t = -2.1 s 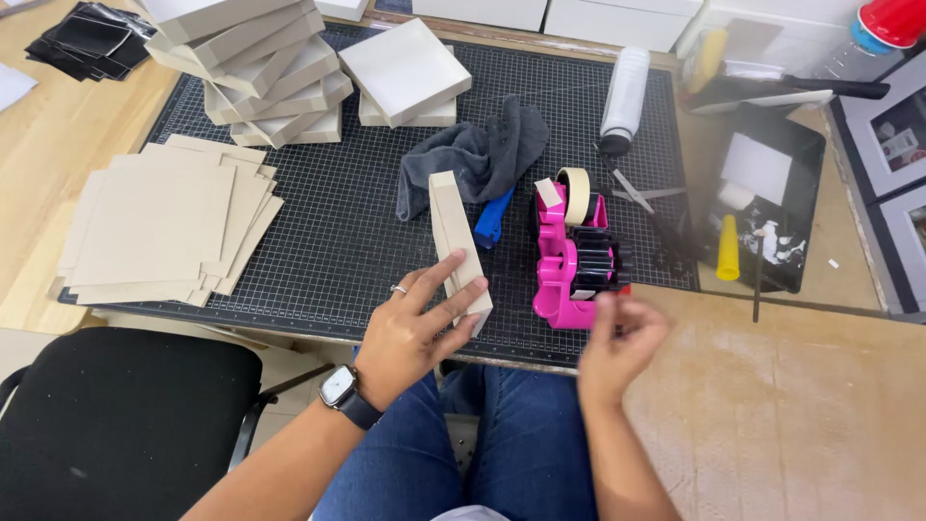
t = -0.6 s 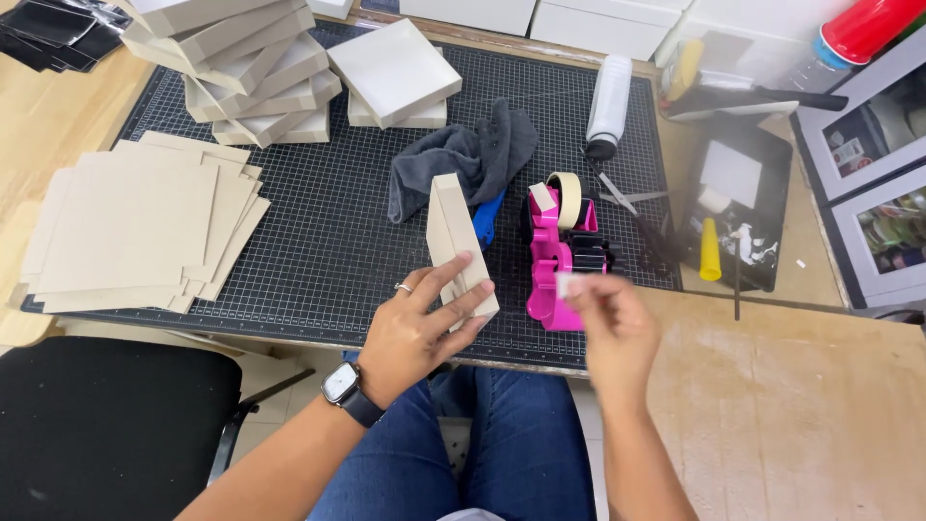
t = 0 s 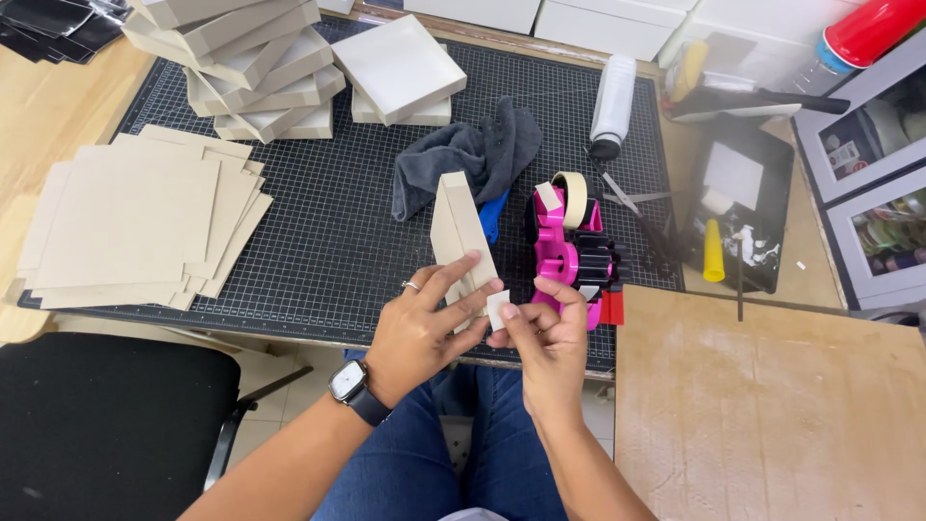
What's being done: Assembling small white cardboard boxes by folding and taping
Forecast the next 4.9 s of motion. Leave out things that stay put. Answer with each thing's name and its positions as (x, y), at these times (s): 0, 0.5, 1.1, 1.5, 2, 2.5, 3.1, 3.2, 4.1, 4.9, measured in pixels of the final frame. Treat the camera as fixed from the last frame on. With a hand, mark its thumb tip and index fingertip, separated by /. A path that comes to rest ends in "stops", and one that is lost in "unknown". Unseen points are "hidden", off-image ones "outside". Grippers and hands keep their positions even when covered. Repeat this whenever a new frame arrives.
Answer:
shallow white cardboard box: (463, 250) (461, 251) (457, 254) (459, 250) (460, 251) (463, 251) (462, 252) (464, 253) (464, 253) (457, 274)
left hand: (487, 313)/(499, 286) (485, 314)/(498, 289) (483, 314)/(495, 278) (484, 319)/(501, 286) (487, 321)/(505, 289) (485, 323)/(504, 289) (482, 326)/(503, 290) (481, 325)/(502, 289) (483, 322)/(503, 287) (476, 332)/(506, 297)
right hand: (509, 309)/(538, 281) (503, 308)/(537, 281) (491, 309)/(529, 282) (498, 316)/(526, 289) (496, 317)/(494, 307) (492, 314)/(492, 310) (485, 322)/(488, 317) (484, 321)/(485, 318) (497, 304)/(491, 307) (609, 294)/(625, 284)

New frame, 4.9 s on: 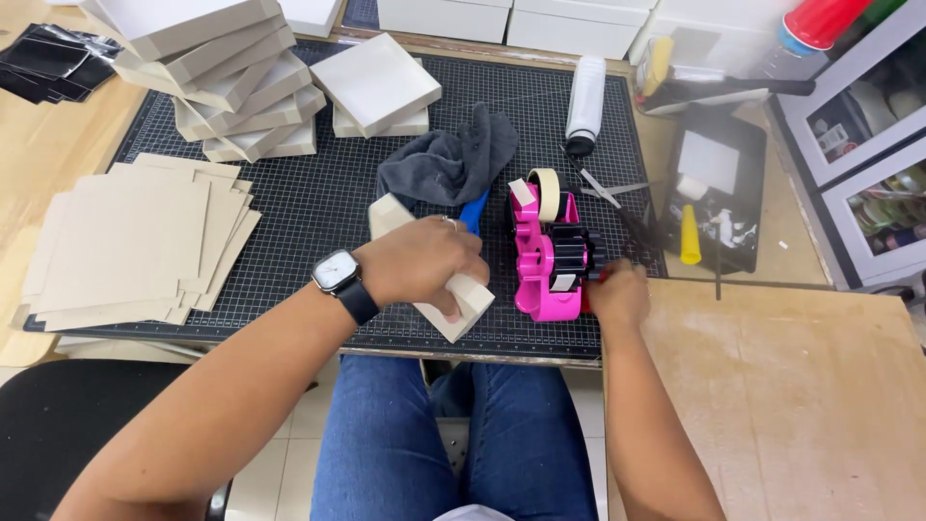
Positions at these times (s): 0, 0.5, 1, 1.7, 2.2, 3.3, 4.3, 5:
shallow white cardboard box: (430, 269) (436, 277) (430, 289) (464, 306) (455, 272) (406, 268) (421, 293) (424, 279)
red plastic scraper: (592, 294) (528, 302) (471, 323) (543, 284) (465, 325) (620, 278) (590, 279) (590, 279)
left hand: (452, 323)/(478, 288) (468, 308)/(479, 273) (452, 332)/(458, 300) (453, 336)/(440, 319) (462, 342)/(441, 338) (447, 354)/(454, 359) (484, 351)/(494, 334) (421, 273)/(452, 244)
right hand: (592, 284)/(607, 273) (525, 305)/(524, 289) (479, 321)/(472, 304) (535, 291)/(558, 251) (460, 331)/(456, 279) (617, 286)/(645, 257) (476, 301)/(478, 272) (721, 266)/(770, 271)

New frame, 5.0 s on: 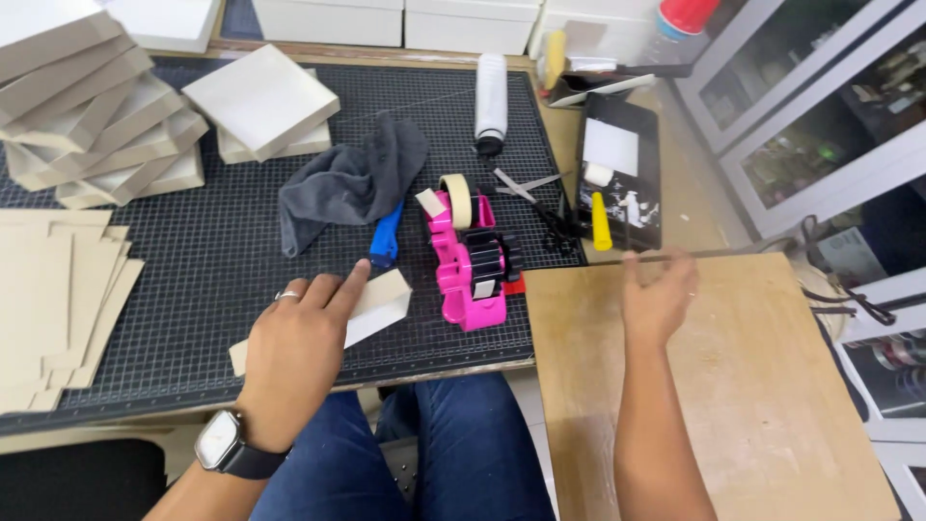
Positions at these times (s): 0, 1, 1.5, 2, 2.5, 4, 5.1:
shallow white cardboard box: (336, 316) (349, 310) (351, 310) (353, 309) (353, 310) (351, 308) (318, 302)
thin dark glue brush: (631, 243) (666, 236) (557, 316) (511, 302) (520, 308) (559, 332) (433, 426)
left hand: (331, 310)/(361, 273) (365, 292)/(363, 287) (371, 284)/(360, 288) (371, 288)/(361, 295) (371, 290)/(360, 294) (335, 293)/(339, 297) (335, 257)/(328, 207)
right hand: (633, 253)/(675, 252) (665, 234)/(661, 232) (557, 309)/(542, 296) (517, 291)/(499, 286) (527, 297)/(508, 294) (569, 315)/(549, 308) (436, 403)/(416, 394)

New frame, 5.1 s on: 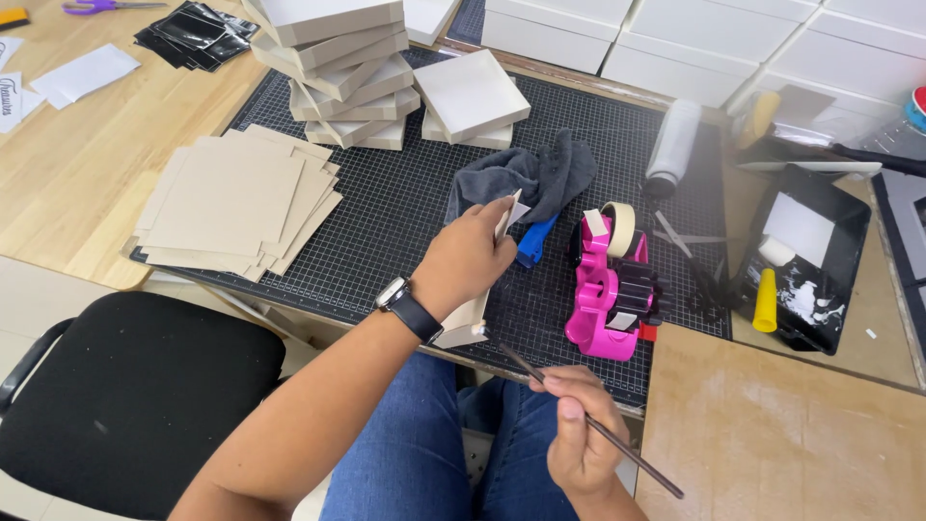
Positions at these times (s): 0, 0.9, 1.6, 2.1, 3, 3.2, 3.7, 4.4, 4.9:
thin dark glue brush: (582, 414) (586, 435) (571, 434) (583, 437) (841, 348) (802, 342) stops
right hand: (569, 400)/(550, 384) (585, 436)/(566, 410) (558, 425)/(538, 402) (576, 430)/(556, 411) (820, 333)/(830, 332) (856, 363)/(845, 350) (488, 364)/(499, 328) (471, 341)/(473, 324) (467, 337)/(461, 322)

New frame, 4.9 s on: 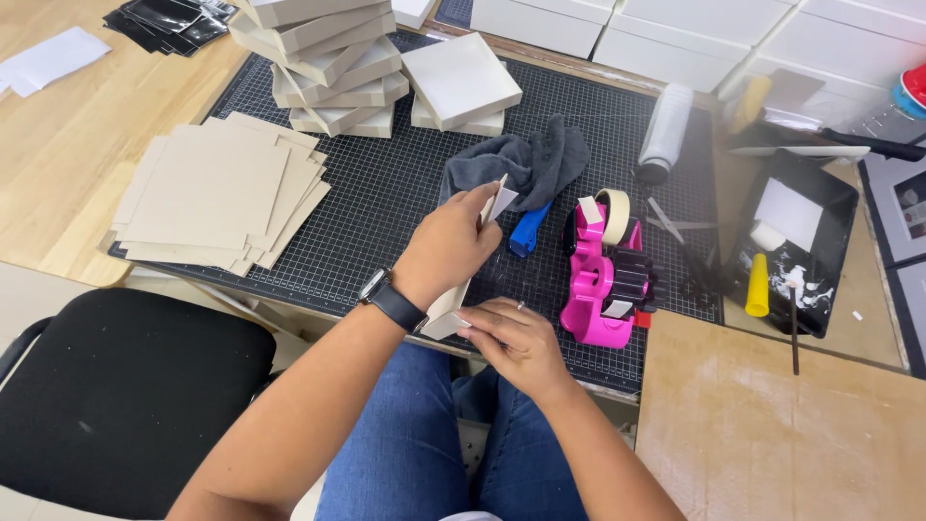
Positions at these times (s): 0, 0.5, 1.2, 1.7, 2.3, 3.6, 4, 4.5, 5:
shallow white cardboard box: (466, 266) (465, 267) (465, 266) (468, 265) (459, 258) (477, 274) (473, 286) (456, 277) (455, 278)
left hand: (491, 223)/(495, 187) (488, 222)/(495, 185) (492, 224)/(498, 186) (497, 228)/(503, 190) (482, 222)/(487, 184) (477, 222)/(501, 204) (484, 262)/(508, 261) (525, 294)/(527, 269) (521, 305)/(525, 274)
right hand: (463, 327)/(456, 313) (461, 325)/(452, 313) (462, 340)/(469, 309) (469, 355)/(474, 324) (495, 197)/(542, 158) (617, 294)/(638, 293) (528, 310)/(550, 269) (517, 307)/(535, 276) (510, 312)/(529, 283)

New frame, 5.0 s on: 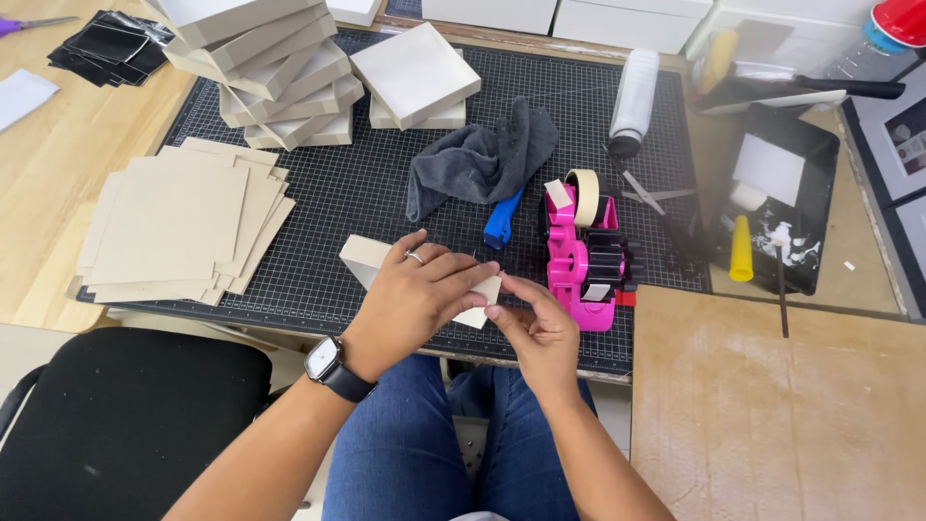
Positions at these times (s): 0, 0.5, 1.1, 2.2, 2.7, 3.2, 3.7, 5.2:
small piece of masking tape: (595, 292) (595, 292) (595, 292) (594, 293) (551, 305) (505, 284) (498, 287) (498, 291)
right hand: (485, 309)/(501, 278) (487, 309)/(502, 278) (486, 310)/(500, 278) (602, 296)/(616, 292) (554, 312)/(554, 307) (512, 275)/(512, 222) (504, 279)/(507, 220) (501, 289)/(501, 256)

